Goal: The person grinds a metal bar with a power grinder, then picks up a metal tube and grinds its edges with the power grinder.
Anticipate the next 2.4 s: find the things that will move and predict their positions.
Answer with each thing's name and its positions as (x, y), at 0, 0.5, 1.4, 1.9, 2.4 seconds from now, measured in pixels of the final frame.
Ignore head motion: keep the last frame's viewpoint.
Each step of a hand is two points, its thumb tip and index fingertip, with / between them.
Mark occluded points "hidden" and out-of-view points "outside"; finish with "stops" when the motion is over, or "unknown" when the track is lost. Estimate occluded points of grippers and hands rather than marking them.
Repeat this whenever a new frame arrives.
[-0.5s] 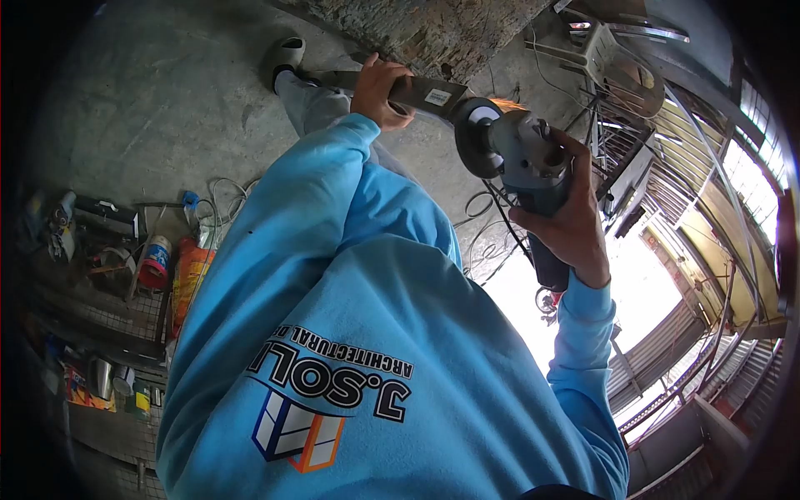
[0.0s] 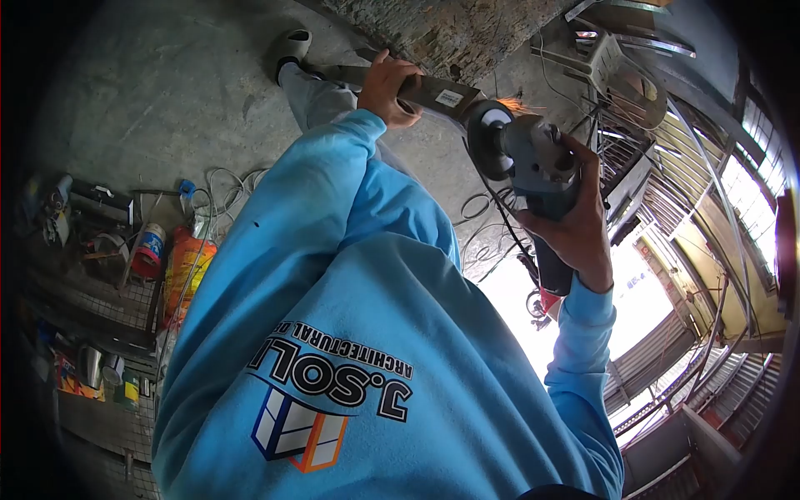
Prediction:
angle grinder: (542, 177) (545, 183) (518, 216) (524, 196) (523, 197)
right hand: (524, 215)/(563, 136) (529, 219)/(564, 144) (499, 249)/(544, 177) (501, 225)/(553, 164) (496, 227)/(552, 169)

